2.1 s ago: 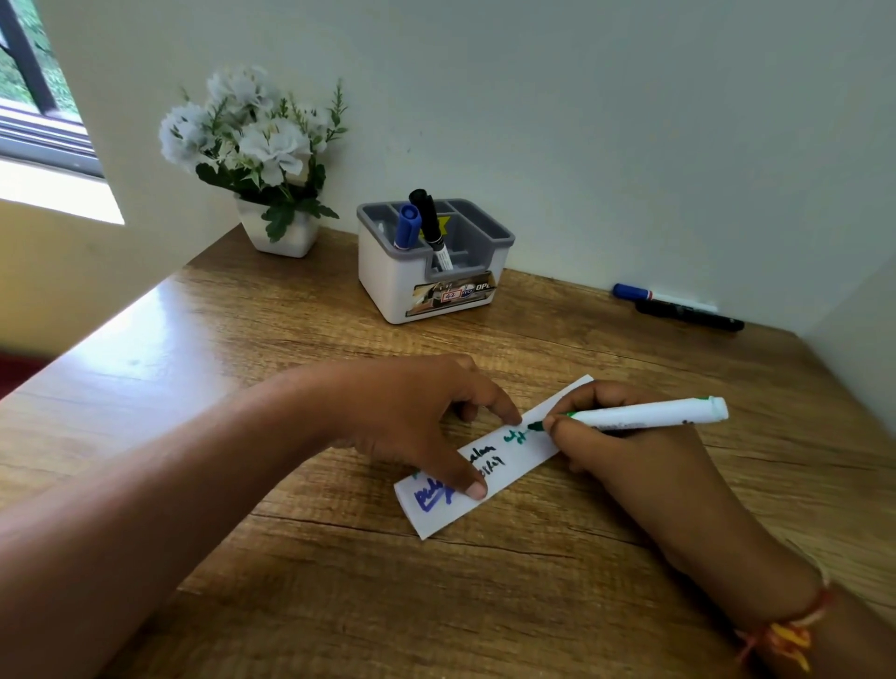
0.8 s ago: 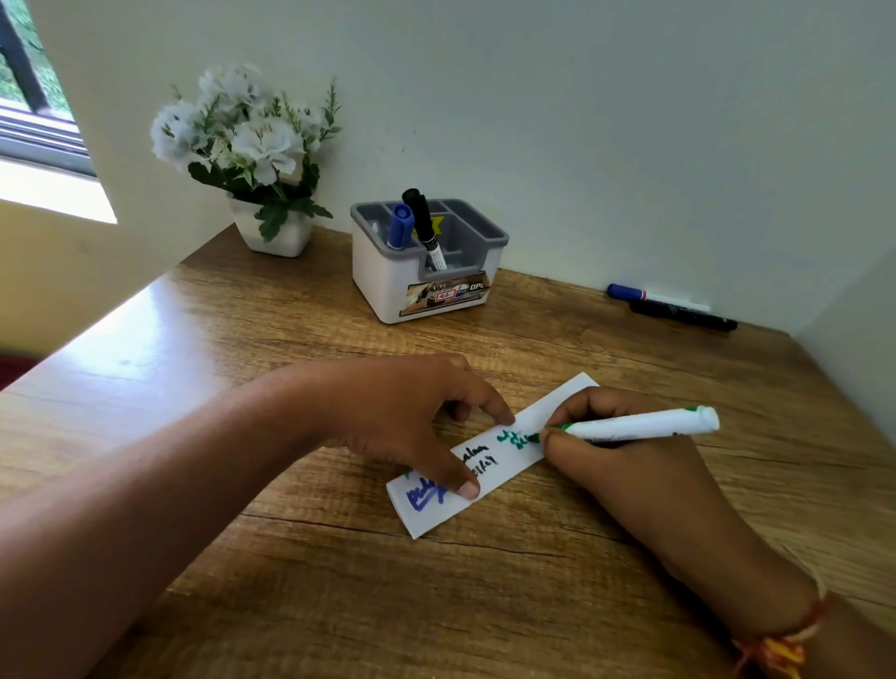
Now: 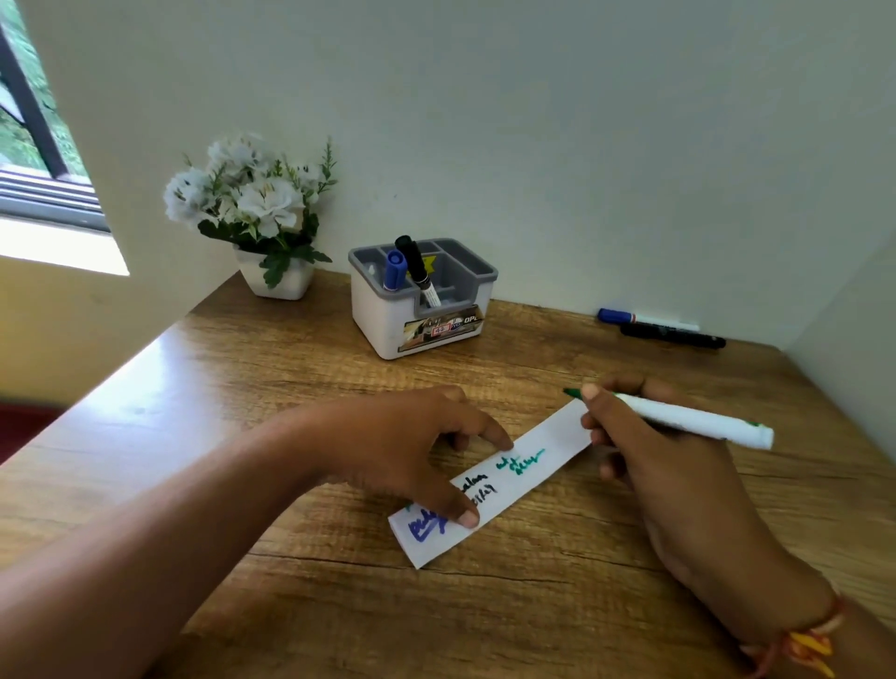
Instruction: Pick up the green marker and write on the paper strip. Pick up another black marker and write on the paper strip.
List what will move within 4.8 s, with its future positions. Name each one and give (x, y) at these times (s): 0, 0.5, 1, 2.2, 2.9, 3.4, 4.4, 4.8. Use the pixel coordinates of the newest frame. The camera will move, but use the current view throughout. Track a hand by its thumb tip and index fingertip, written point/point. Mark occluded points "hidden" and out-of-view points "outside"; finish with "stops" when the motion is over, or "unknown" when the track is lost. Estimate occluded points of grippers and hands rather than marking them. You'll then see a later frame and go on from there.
green marker with white barrel: (675, 417) (665, 427) (668, 427) (623, 405) (548, 288) (499, 225) (490, 256) (490, 256)
green marker cap: hidden (487, 366) (497, 361) (535, 368) (534, 225) (516, 200) (494, 239) (494, 239)
all-black marker: (672, 335) (672, 335) (672, 335) (672, 335) (672, 335) (672, 335) (635, 338) (582, 339)
black marker cap: (638, 330) (638, 330) (638, 330) (638, 330) (638, 330) (638, 330) (621, 334) (542, 324)
left hand: (488, 516)/(528, 437) (488, 402)/(497, 337) (491, 349)/(505, 336) (519, 363)/(536, 354) (468, 327)/(456, 309) (477, 358)/(460, 325) (498, 385)/(485, 335) (505, 382)/(495, 340)
right hand: (590, 387)/(589, 388) (600, 410)/(584, 386) (610, 412)/(587, 387) (567, 401)/(579, 391) (538, 295)/(534, 277) (485, 245)/(497, 234) (631, 337)/(646, 324) (554, 337)/(546, 320)

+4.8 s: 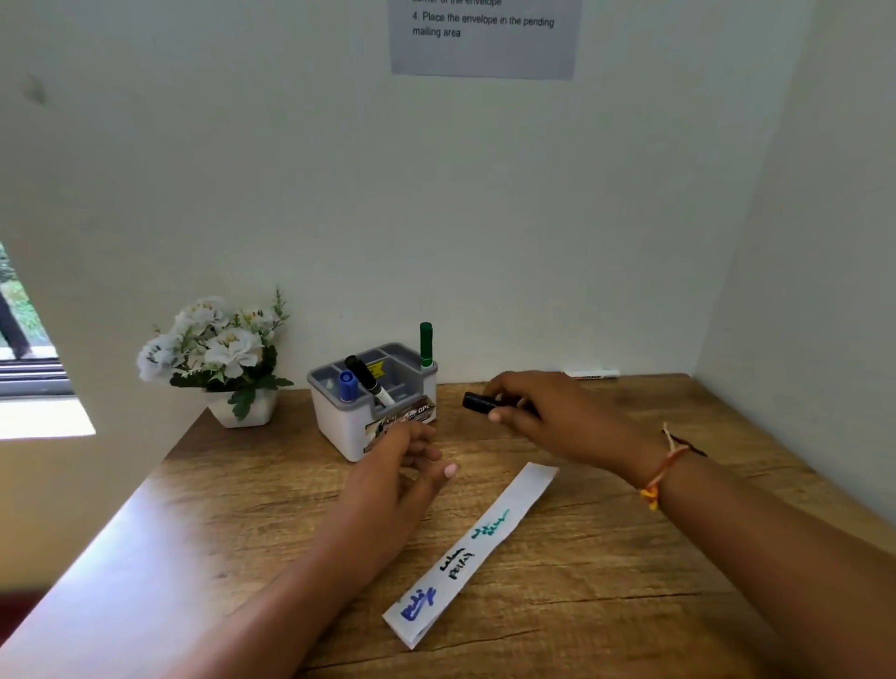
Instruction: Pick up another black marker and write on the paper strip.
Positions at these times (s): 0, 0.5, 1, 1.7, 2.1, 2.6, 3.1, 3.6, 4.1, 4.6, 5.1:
all-black marker: (515, 407) (517, 479) (567, 458) (518, 490) (550, 440) (502, 488) (486, 496) (481, 505) (479, 505) (479, 504) (481, 498)
black marker cap: (479, 403) (476, 469) (439, 448) (420, 506) (411, 512) (400, 512) stops
white paper strip with writing: (472, 550) (472, 550) (472, 550) (418, 577) (409, 572) (413, 592) (421, 598) stops
left hand: (454, 462)/(440, 428) (457, 464)/(463, 458) (404, 428)/(413, 427) (458, 528)/(469, 505) (461, 565)/(470, 501) (449, 548)/(466, 502) (453, 557)/(472, 504) stops
right hand: (489, 414)/(480, 400) (468, 472)/(458, 478) (530, 414)/(505, 413) (485, 478)/(471, 469) (524, 410)/(497, 440) (470, 500)/(463, 503) (464, 520)/(460, 517) (462, 528)/(457, 522) (461, 527)/(458, 524) (462, 521)/(458, 518) (463, 519)/(460, 516)

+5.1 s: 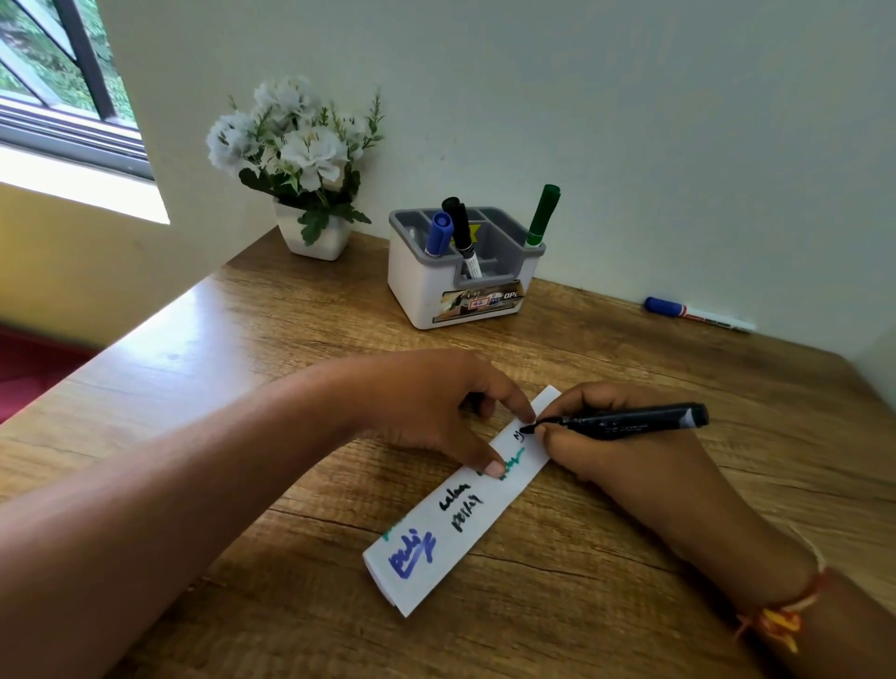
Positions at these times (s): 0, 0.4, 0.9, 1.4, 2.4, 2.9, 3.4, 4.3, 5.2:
all-black marker: (619, 421) (619, 417) (625, 418) (622, 414) (627, 431) (632, 429) (629, 421) (635, 417) (680, 391)
left hand: (512, 464)/(547, 410) (513, 463)/(549, 401) (513, 466)/(549, 404) (512, 465)/(549, 399) (510, 463)/(549, 399) (510, 463)/(548, 399) (510, 464)/(548, 398) (510, 464)/(549, 401) (508, 472)/(555, 389)
right hand: (536, 430)/(534, 427) (538, 425)/(537, 422) (543, 425)/(538, 419) (542, 420)/(540, 416) (541, 443)/(539, 439) (548, 438)/(542, 437) (544, 431)/(543, 431) (549, 427)/(548, 428) (595, 379)/(585, 388)

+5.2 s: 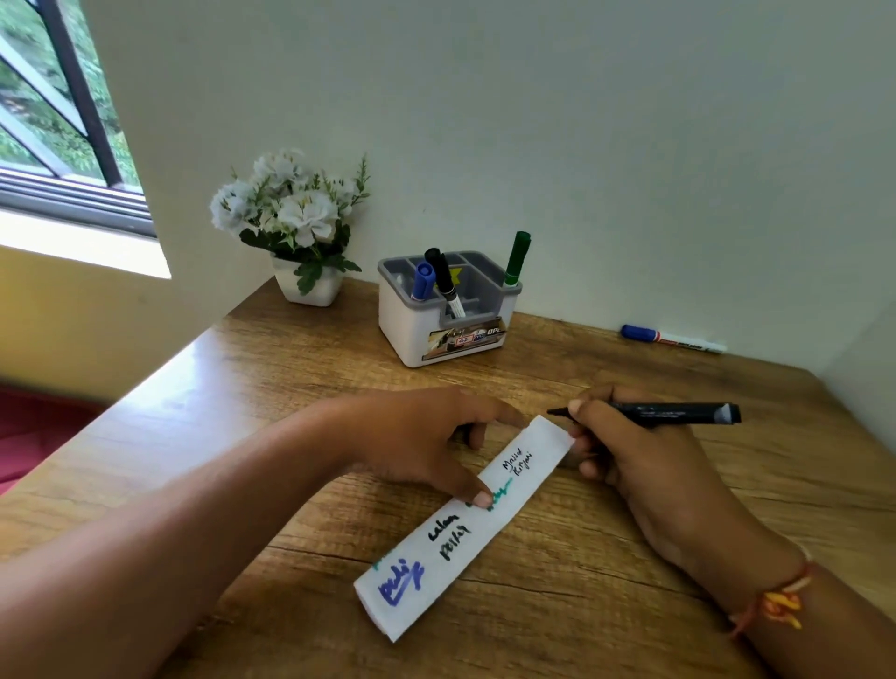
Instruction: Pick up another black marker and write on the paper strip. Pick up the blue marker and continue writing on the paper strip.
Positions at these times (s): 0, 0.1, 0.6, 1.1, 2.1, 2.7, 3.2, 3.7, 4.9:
all-black marker: (648, 413) (656, 409) (652, 404) (647, 408) (640, 404) (589, 377) (562, 388) (541, 226) (450, 280)
black marker cap: (462, 434) (461, 418) (498, 390) (491, 367) (552, 376) (516, 357) (516, 354) (568, 186) (431, 254)
white paper strip with writing: (462, 524) (467, 526) (483, 524) (483, 524) (483, 524) (483, 524) (483, 524) (483, 524) (472, 505)
left hand: (497, 498)/(537, 417) (502, 482)/(528, 400) (508, 418)/(519, 343) (489, 343)/(518, 377) (528, 361)/(549, 368) (498, 347)/(514, 346) (507, 346)/(519, 330) (498, 370)/(455, 299) (535, 461)/(543, 390)
right hand: (572, 405)/(564, 415) (578, 394)/(571, 399) (590, 380)/(574, 375) (583, 390)/(568, 378) (580, 397)/(574, 385) (589, 387)/(577, 364) (543, 402)/(535, 399) (523, 239)/(534, 227) (669, 360)/(672, 330)

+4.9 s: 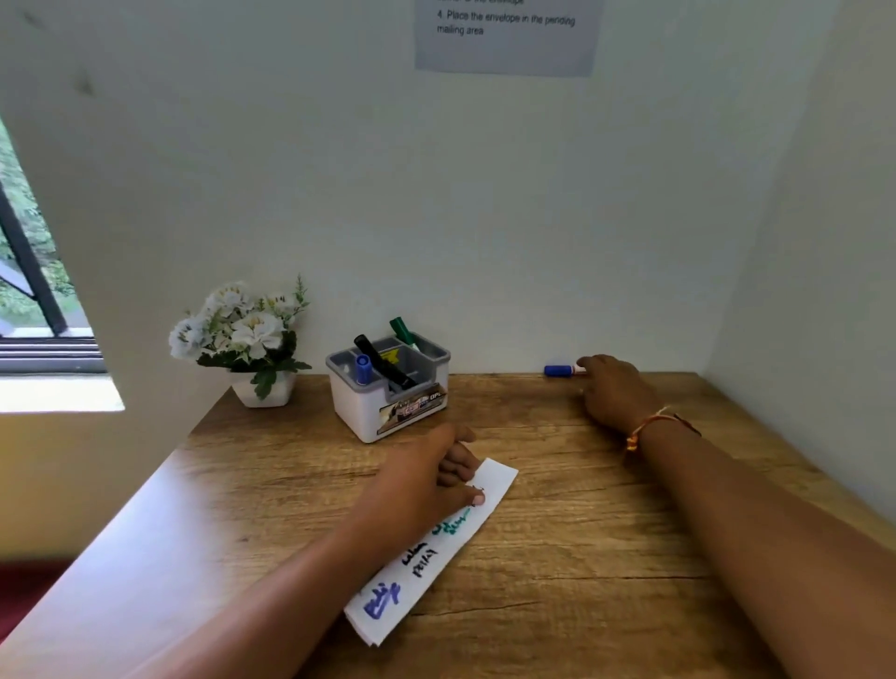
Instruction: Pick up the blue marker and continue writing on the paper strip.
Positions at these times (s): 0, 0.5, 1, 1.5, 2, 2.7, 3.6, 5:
blue marker with white barrel: (580, 371) (573, 379) (540, 468) (512, 463) (519, 452) (550, 408) (533, 493) (525, 482)
blue marker cap: (559, 371) (554, 379) (497, 433) (495, 459) (494, 447) (454, 483) (439, 491) (431, 491)
white paper strip with writing: (433, 546) (435, 543) (430, 558) (422, 558) (422, 558) (427, 559) (420, 593) (419, 600)
left hand: (485, 499)/(480, 437) (487, 498)/(477, 435) (488, 520)/(484, 441) (478, 461)/(484, 454) (474, 448)/(483, 442) (482, 499)/(492, 489) (481, 536)/(492, 491) (479, 537)/(491, 490)
right hand: (582, 389)/(580, 363) (564, 381)/(562, 371) (498, 442)/(489, 428) (485, 466)/(477, 472) (486, 452)/(476, 456) (529, 440)/(511, 426) (493, 509)/(493, 479) (485, 493)/(490, 501)

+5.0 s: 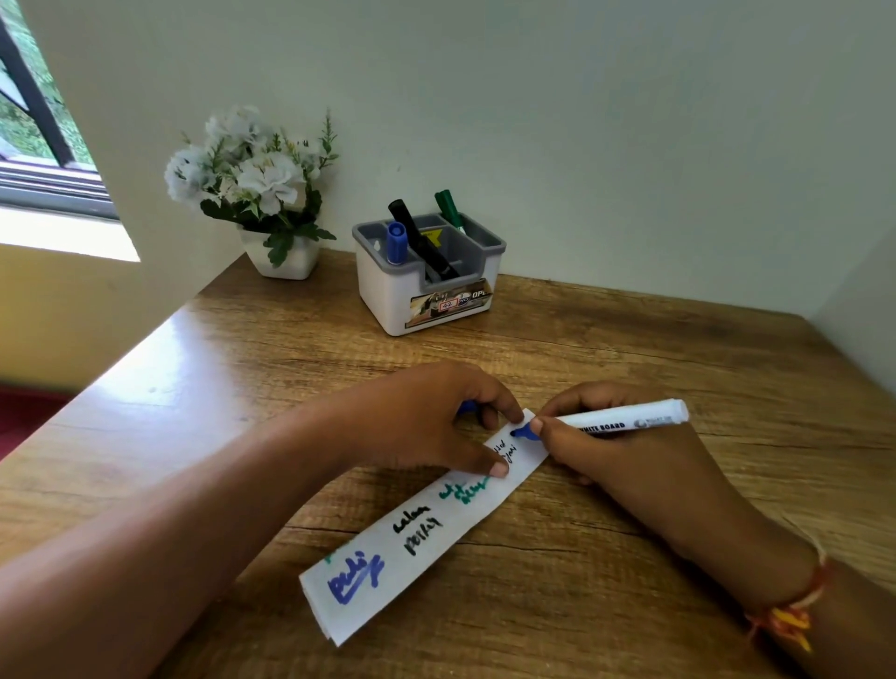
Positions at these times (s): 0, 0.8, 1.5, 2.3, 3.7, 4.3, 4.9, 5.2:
blue marker with white barrel: (605, 421) (604, 417) (621, 411) (624, 411) (604, 413) (604, 413) (611, 406) (614, 405)
white paper strip with writing: (433, 519) (434, 518) (434, 518) (434, 512) (420, 492) stops
left hand: (513, 466)/(534, 414) (511, 467)/(534, 415) (511, 467)/(533, 414) (512, 470)/(536, 413) (498, 439)/(518, 389) (498, 441)/(521, 387) (499, 440)/(531, 396) (498, 442)/(530, 398)
right hand: (530, 418)/(535, 429) (533, 411)/(537, 426) (553, 412)/(550, 420) (552, 409)/(554, 415) (535, 417)/(536, 426) (536, 415)/(539, 423) (545, 411)/(546, 419) (545, 409)/(545, 414)

